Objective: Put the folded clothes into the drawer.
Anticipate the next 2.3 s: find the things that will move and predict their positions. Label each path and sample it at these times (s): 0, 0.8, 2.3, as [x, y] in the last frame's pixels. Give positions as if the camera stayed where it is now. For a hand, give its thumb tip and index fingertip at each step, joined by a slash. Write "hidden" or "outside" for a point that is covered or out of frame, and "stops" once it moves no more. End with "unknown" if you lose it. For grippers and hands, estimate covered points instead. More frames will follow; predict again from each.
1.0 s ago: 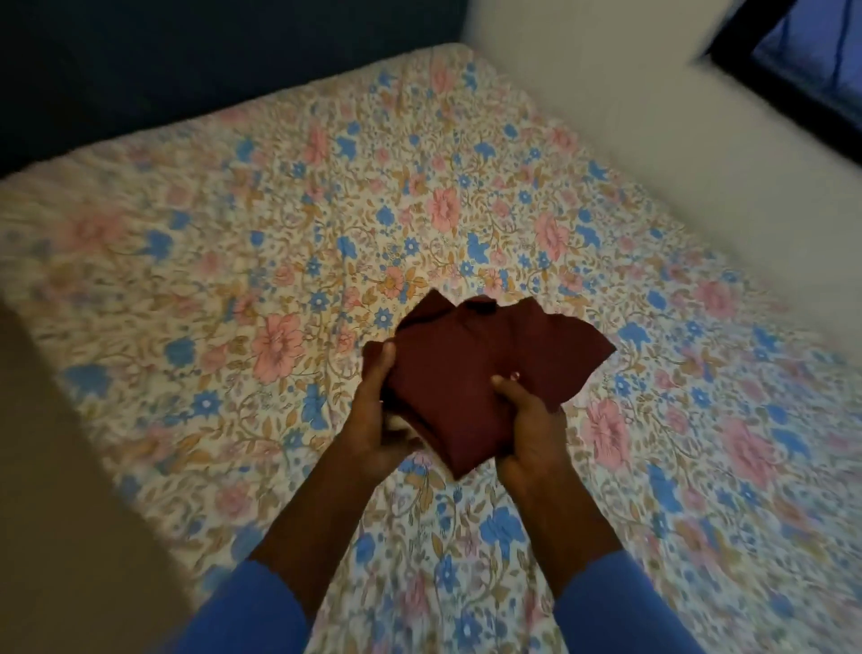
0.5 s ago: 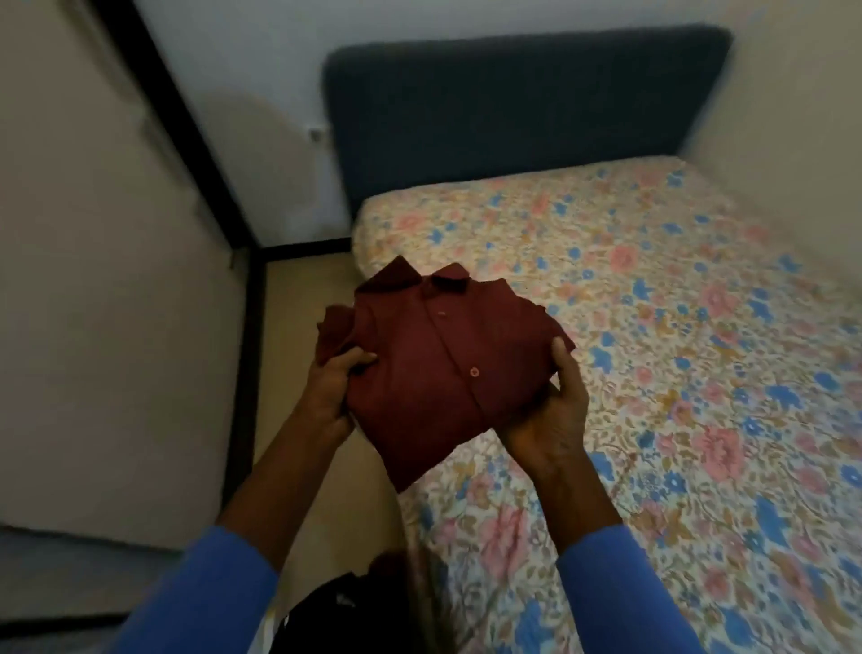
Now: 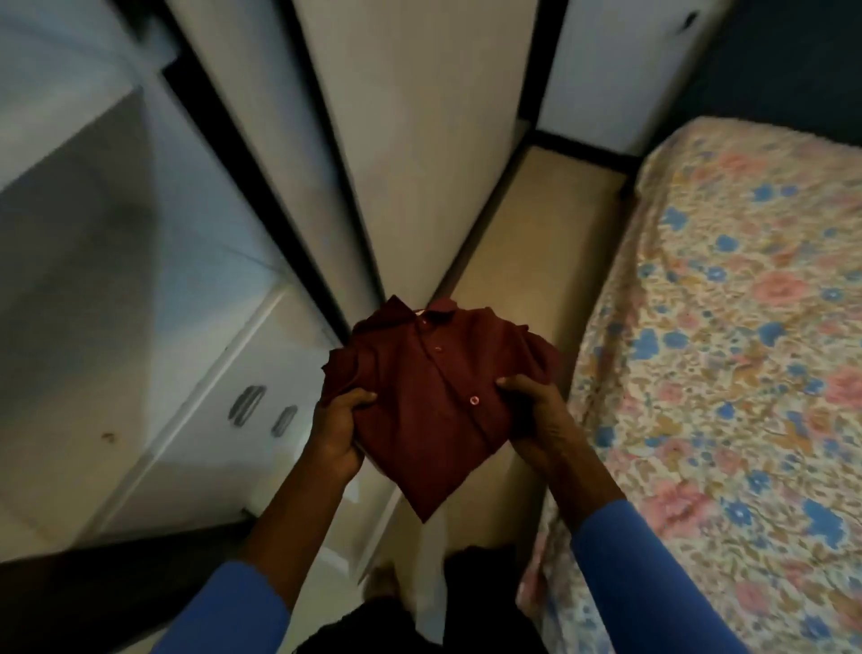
folded maroon shirt: [434, 391] [335, 461] hidden
white drawer: [357, 506] [357, 506] [259, 474]
left hand: [378, 404]/[372, 381] [311, 490]/[303, 474] [296, 484]/[291, 472]
right hand: [494, 387]/[497, 358] [366, 452]/[370, 443] [312, 405]/[295, 425]

